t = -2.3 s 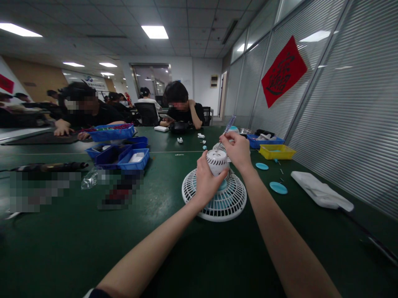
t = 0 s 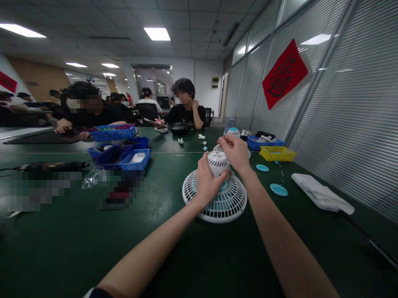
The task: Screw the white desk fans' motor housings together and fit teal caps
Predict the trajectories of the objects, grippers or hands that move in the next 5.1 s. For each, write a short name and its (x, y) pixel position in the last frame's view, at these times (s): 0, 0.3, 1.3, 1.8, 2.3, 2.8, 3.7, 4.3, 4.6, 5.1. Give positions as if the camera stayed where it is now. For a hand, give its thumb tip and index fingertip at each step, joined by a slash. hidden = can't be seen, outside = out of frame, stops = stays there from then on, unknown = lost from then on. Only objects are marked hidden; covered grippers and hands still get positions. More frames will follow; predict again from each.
purple-handled screwdriver: (226, 131) (226, 131) (222, 133) (234, 145) (251, 143) (247, 145) (243, 150) (230, 151) (232, 149) (235, 150)
round teal cap: (223, 186) (223, 186) (223, 186) (223, 186) (220, 183) (221, 187) (213, 148) (217, 147) (217, 145) (219, 149)
left hand: (226, 170)/(209, 152) (225, 170)/(208, 152) (225, 171)/(208, 152) (219, 156)/(208, 162) (220, 182)/(209, 182) (219, 195)/(215, 188) (215, 157)/(212, 161) (217, 158)/(217, 161) (216, 159)/(222, 155) (205, 153)/(213, 150)
right hand: (220, 137)/(218, 144) (219, 137)/(220, 141) (218, 140)/(219, 144) (227, 147)/(226, 152) (241, 147)/(234, 152) (233, 149)/(230, 153) (226, 152)/(230, 152) (221, 154)/(225, 151) (225, 150)/(227, 148) (227, 149)/(231, 150)

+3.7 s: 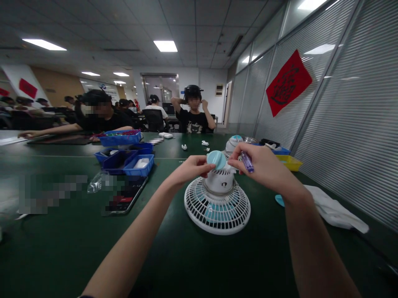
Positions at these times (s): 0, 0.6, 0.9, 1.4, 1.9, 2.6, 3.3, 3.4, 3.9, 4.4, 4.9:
purple-handled screwdriver: (246, 161) (233, 161) (235, 159) stops
left hand: (217, 166)/(214, 170) (220, 167)/(220, 170) (219, 169)/(225, 164) (208, 162)/(216, 159) (207, 165)/(215, 160) (208, 167)/(215, 161) (207, 168)/(214, 163) (206, 168)/(214, 163) (209, 170)/(215, 163) stops

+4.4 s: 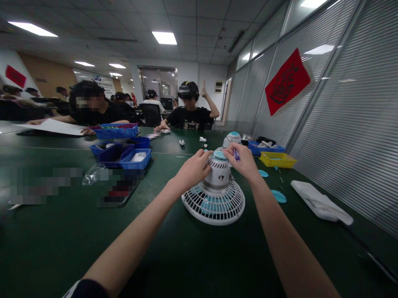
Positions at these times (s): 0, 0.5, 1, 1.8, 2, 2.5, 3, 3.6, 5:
white desk fan with teal blades: (215, 187) (215, 187) (216, 189) (190, 132) stops
white desk fan with teal blades: (233, 146) (233, 146) (233, 146) (233, 146) (233, 146) (233, 146) (233, 146) (233, 146) (232, 163)
purple-handled screwdriver: (235, 154) (235, 155) (251, 149) (250, 159) (248, 166) (250, 167) (244, 169) (232, 165) hidden
round teal cap: (220, 154) (218, 156) (217, 158) (196, 134) stops
left hand: (208, 165)/(214, 153) (208, 163)/(213, 155) (228, 188)/(232, 168) (200, 181)/(199, 169) (209, 182)/(209, 175) (212, 173)/(209, 171) (213, 175)/(209, 177) (213, 175)/(209, 177) (210, 176)/(208, 174)
right hand: (225, 152)/(232, 157) (222, 154)/(231, 157) (237, 145)/(247, 152) (241, 158)/(247, 163) (239, 161)/(240, 170) (242, 162)/(245, 168) (241, 168)/(240, 165) (228, 165)/(229, 167) (237, 142)/(235, 139)

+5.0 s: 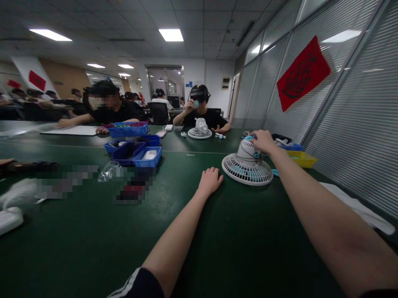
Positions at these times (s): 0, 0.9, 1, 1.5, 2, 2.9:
round teal cap: (250, 137) (250, 155) (249, 158) (253, 160) stops
left hand: (223, 175)/(220, 173) (221, 177)/(222, 174) (221, 177)/(222, 174) (221, 177)/(222, 175) (220, 176)/(220, 165) (204, 168)/(206, 162)
right hand: (251, 139)/(249, 137) (255, 159)/(254, 158) (252, 162)/(252, 161) (255, 164)/(258, 169) (264, 168)/(262, 167) (243, 177)/(248, 171)

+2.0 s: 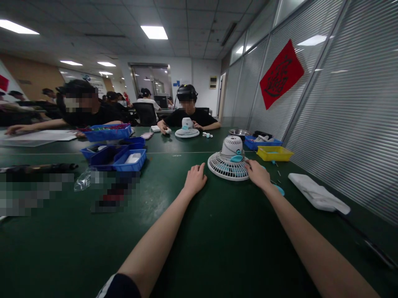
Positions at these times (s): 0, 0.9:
left hand: (204, 174)/(204, 163) (189, 168)/(191, 162)
right hand: (245, 164)/(244, 163) (226, 174)/(231, 168)

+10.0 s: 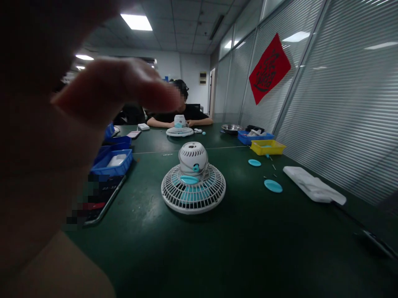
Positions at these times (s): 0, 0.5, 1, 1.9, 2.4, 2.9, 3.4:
white desk fan with teal blades: (193, 178) (193, 178) (193, 178) (194, 180) (196, 184) (205, 189) (210, 191)
purple-handled screwdriver: hidden hidden (245, 117) (226, 142) (234, 139) (236, 124) (221, 129)

